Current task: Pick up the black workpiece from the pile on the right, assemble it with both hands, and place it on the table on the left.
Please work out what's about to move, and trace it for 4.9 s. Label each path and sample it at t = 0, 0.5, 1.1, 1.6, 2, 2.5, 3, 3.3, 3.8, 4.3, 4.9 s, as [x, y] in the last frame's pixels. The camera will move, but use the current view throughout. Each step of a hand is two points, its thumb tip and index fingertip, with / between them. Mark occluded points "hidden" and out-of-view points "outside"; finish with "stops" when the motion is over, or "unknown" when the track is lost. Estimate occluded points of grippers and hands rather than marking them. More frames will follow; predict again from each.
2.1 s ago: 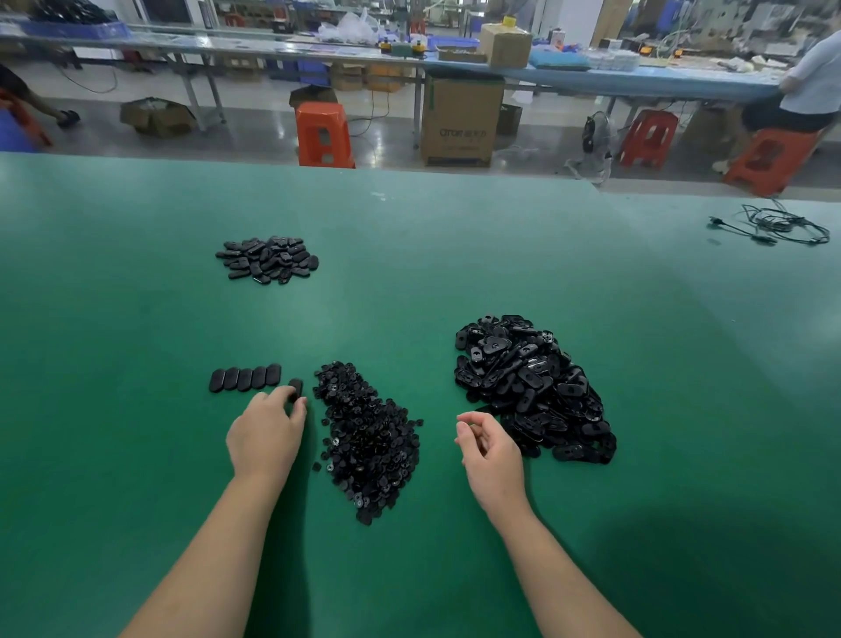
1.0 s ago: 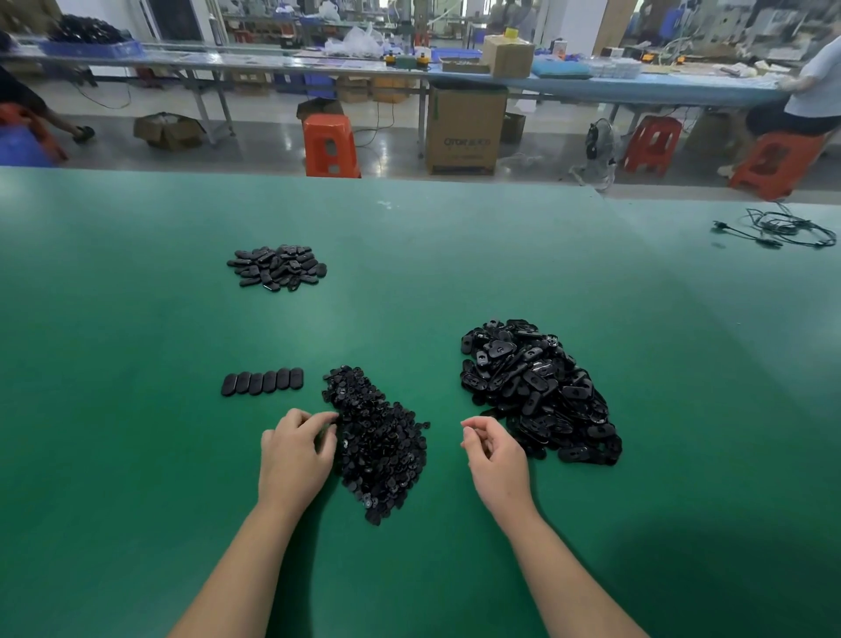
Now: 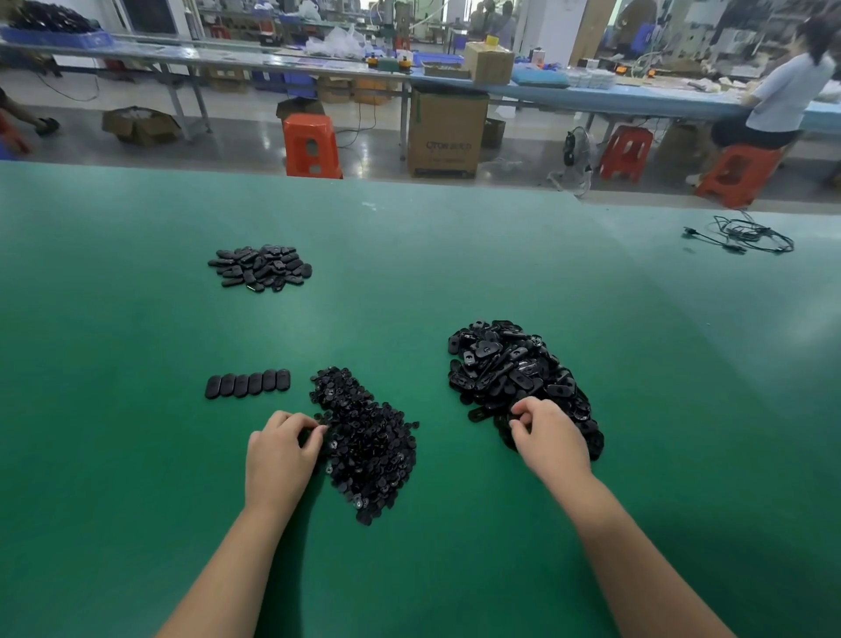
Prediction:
black oval plastic shell: hidden [517, 414] [463, 420] [440, 426] [444, 429] [455, 426] [443, 429] [445, 436] [440, 428] stops
left hand: [319, 428]/[316, 433] [319, 430]/[313, 435] [311, 428]/[312, 424] [306, 422]/[310, 423] [311, 428]/[313, 425] [307, 427]/[313, 415] [299, 426]/[305, 414] [298, 424]/[306, 415] [374, 404]/[378, 399] [430, 424]/[432, 424] [431, 423]/[436, 427]
right hand: [516, 415]/[515, 409] [520, 422]/[517, 406] [470, 426]/[461, 406] [445, 431]/[443, 411] [437, 436]/[445, 427] [450, 428]/[448, 430] [438, 437]/[441, 433] [440, 438]/[437, 441] [450, 430]/[439, 420] [452, 429]/[445, 427] [451, 431]/[437, 422]

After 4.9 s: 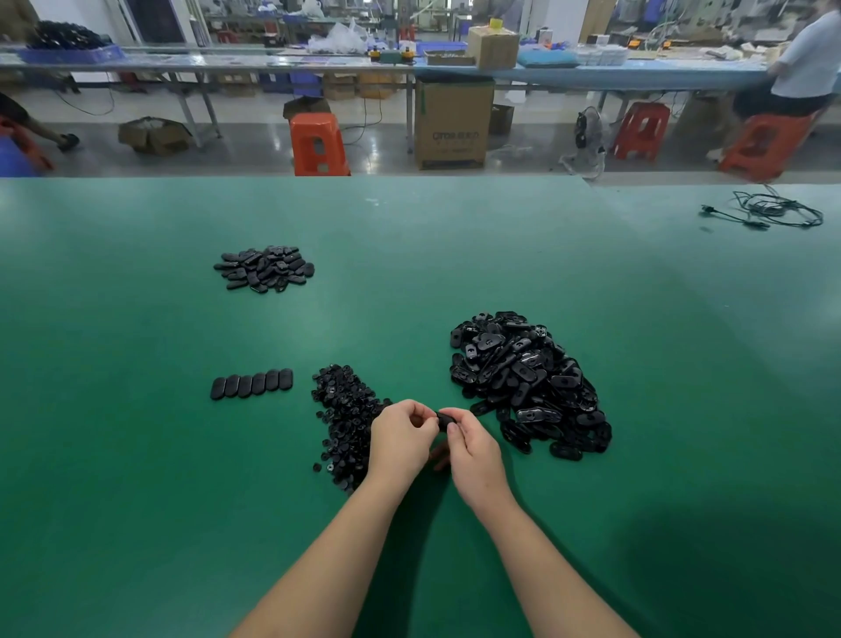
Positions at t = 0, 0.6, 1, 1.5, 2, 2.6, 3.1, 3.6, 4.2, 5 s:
black oval plastic shell: [445, 421] [446, 420] [449, 422] [452, 421] [448, 421] [254, 403] [191, 411] [201, 392] stops
left hand: [431, 418]/[435, 422] [444, 423]/[434, 423] [439, 423]/[439, 423] [443, 425]/[442, 429] [442, 425]/[444, 407] [253, 411]/[245, 410] [195, 432]/[190, 421] [202, 413]/[186, 377] [310, 417]/[316, 400] [307, 416]/[311, 419]

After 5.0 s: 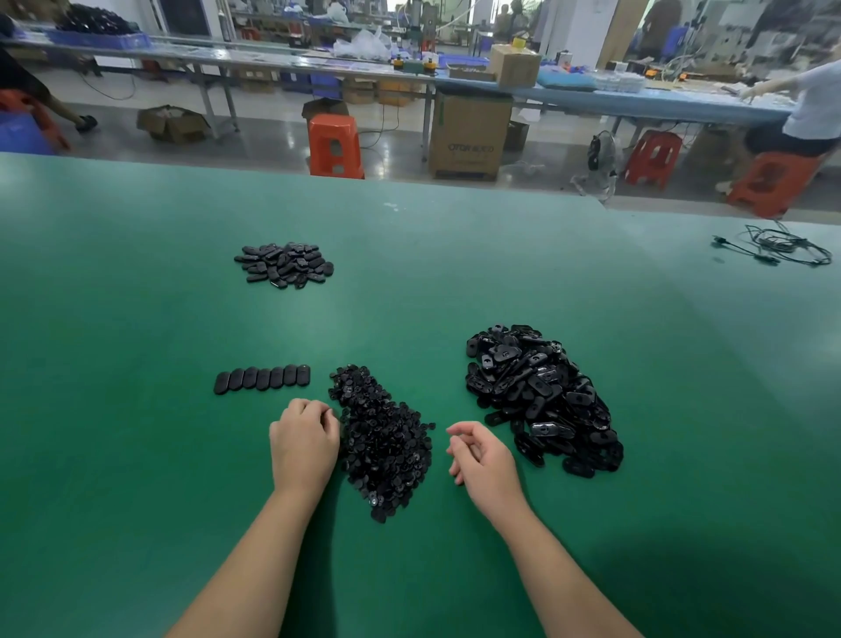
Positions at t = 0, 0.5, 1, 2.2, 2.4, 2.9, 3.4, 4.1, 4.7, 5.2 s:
black oval plastic shell: hidden [528, 447] [508, 436] [474, 432] stops
left hand: [324, 414]/[327, 417] [323, 414]/[326, 428] [324, 414]/[325, 428] [324, 411]/[324, 401] [322, 411]/[328, 405] [327, 413]/[331, 404] [323, 413]/[329, 404] [333, 410]/[341, 401] [435, 423]/[441, 424] [454, 433]/[459, 435]
right hand: [456, 441]/[447, 438] [523, 449]/[527, 433] [507, 434]/[509, 432] [474, 440]/[470, 421] [476, 438]/[476, 432] [483, 432]/[471, 419] [480, 434]/[466, 430] [479, 433]/[464, 430] [472, 438]/[459, 425] [471, 439]/[459, 431]

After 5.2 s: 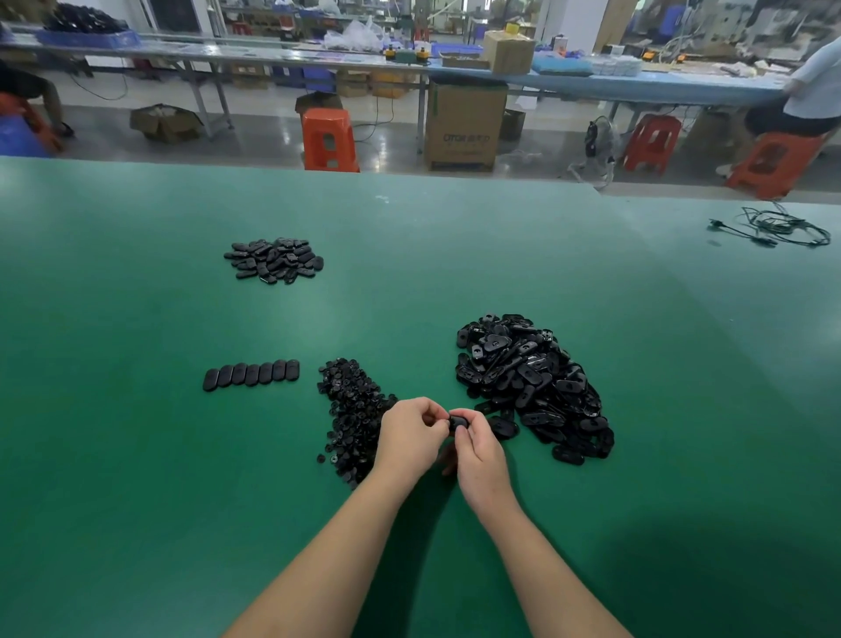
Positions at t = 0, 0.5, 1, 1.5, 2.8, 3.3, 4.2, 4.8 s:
black oval plastic shell: [457, 422] [457, 423] [461, 421] [461, 422] [275, 414] [278, 404] [283, 389] [283, 390]
left hand: [442, 423]/[447, 425] [445, 422]/[446, 424] [450, 425]/[451, 428] [450, 424]/[449, 424] [281, 411]/[266, 420] [283, 420]/[277, 414] [288, 405]/[279, 394] [320, 433]/[326, 432]

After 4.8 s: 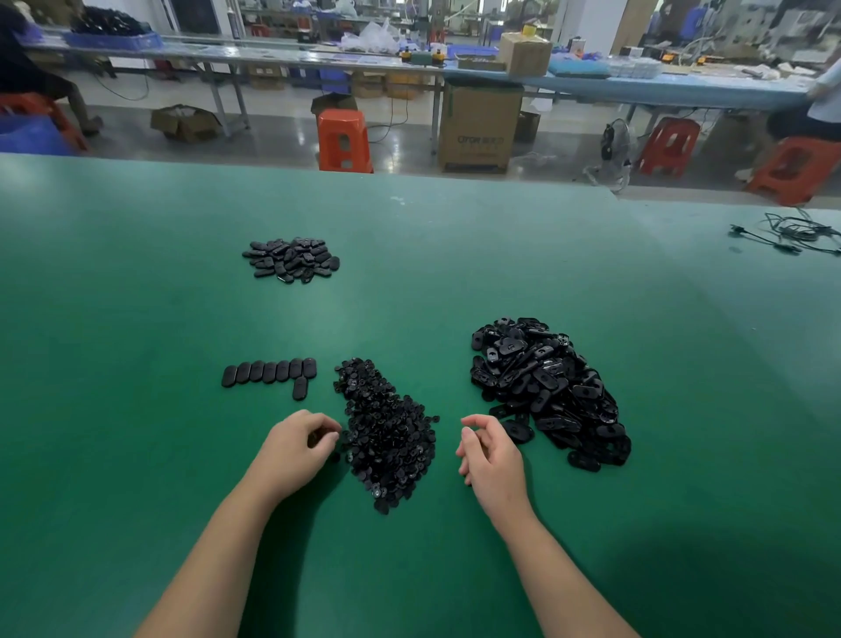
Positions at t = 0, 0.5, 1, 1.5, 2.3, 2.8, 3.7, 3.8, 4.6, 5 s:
black oval plastic shell: [518, 430] [518, 430] [518, 430] [511, 427] [496, 420] [481, 420] [461, 430] [461, 428] [469, 427] [468, 427]
left hand: [336, 432]/[341, 431] [335, 434]/[334, 438] [337, 430]/[334, 436] [347, 430]/[345, 430] [343, 439]/[346, 414] [340, 436]/[348, 424] [431, 417]/[436, 413] [435, 418]/[440, 415] [455, 425]/[459, 428] [464, 432]/[455, 431]
right hand: [466, 431]/[459, 428] [465, 434]/[457, 432] [463, 433]/[455, 431] [512, 425]/[516, 412] [501, 420]/[501, 417] [487, 421]/[489, 417] [469, 434]/[464, 424] [469, 433]/[462, 421] [470, 435]/[459, 426] [472, 433]/[461, 428]

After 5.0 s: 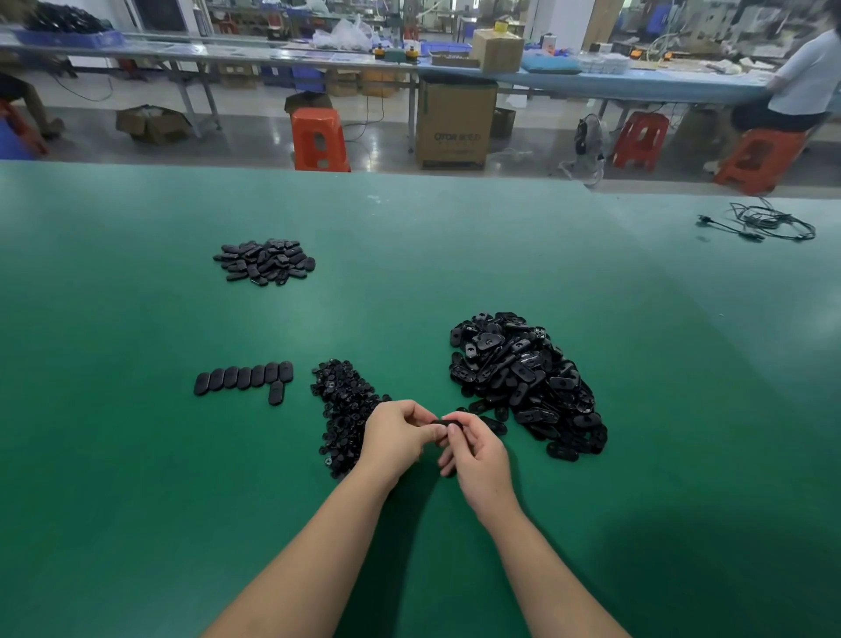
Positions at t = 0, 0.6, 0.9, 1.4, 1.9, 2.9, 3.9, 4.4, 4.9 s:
black oval plastic shell: [447, 424] [450, 425] [455, 425] [448, 423] [250, 414] [263, 396] stops
black oval plastic shell: hidden hidden hidden hidden [490, 424] [490, 424] [490, 424] [459, 426] [449, 424]
left hand: [444, 430]/[434, 428] [442, 429]/[438, 432] [446, 426]/[439, 430] [445, 424]/[446, 411] [251, 414]/[240, 423] [272, 402]/[250, 397] [309, 425]/[322, 411] [312, 427]/[320, 421] [314, 419]/[317, 414]
right hand: [451, 429]/[440, 425] [454, 429]/[443, 429] [454, 428]/[446, 426] [456, 424]/[448, 423] [449, 429]/[439, 430] [447, 430]/[437, 434] [449, 434]/[437, 429] [452, 429]/[460, 428] [444, 424]/[448, 423]

